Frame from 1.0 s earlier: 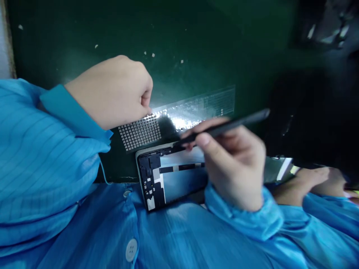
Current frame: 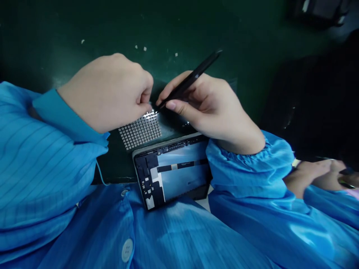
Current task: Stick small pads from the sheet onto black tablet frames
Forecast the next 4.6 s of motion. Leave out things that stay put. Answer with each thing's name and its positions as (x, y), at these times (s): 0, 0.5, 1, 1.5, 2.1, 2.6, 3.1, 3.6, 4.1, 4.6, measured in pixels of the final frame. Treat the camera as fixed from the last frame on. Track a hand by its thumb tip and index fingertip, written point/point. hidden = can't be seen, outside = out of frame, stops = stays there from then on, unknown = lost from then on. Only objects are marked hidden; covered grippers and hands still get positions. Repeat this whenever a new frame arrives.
black tweezers: (190, 80) (192, 77) (218, 162) (247, 129) (194, 81) (262, 149) (281, 134) (192, 82) (270, 146) (280, 126)
left hand: (146, 103)/(138, 107) (147, 101)/(137, 106) (152, 115)/(134, 116) (148, 112)/(135, 116) (145, 114)/(137, 115) unknown
right hand: (156, 108)/(164, 95) (164, 110)/(169, 99) (188, 158)/(197, 151) (186, 137)/(188, 126) (164, 106)/(163, 104) (233, 144)/(239, 139) (216, 132)/(224, 122) (166, 109)/(163, 105) (242, 135)/(244, 135) (218, 130)/(220, 123)

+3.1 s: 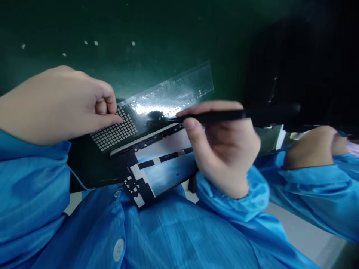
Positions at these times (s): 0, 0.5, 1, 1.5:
black tweezers: (233, 114) (139, 77) (233, 127) (230, 107)
right hand: (179, 122)/(181, 111) (123, 108)/(121, 105) (208, 121)/(210, 120) (178, 120)/(180, 113)

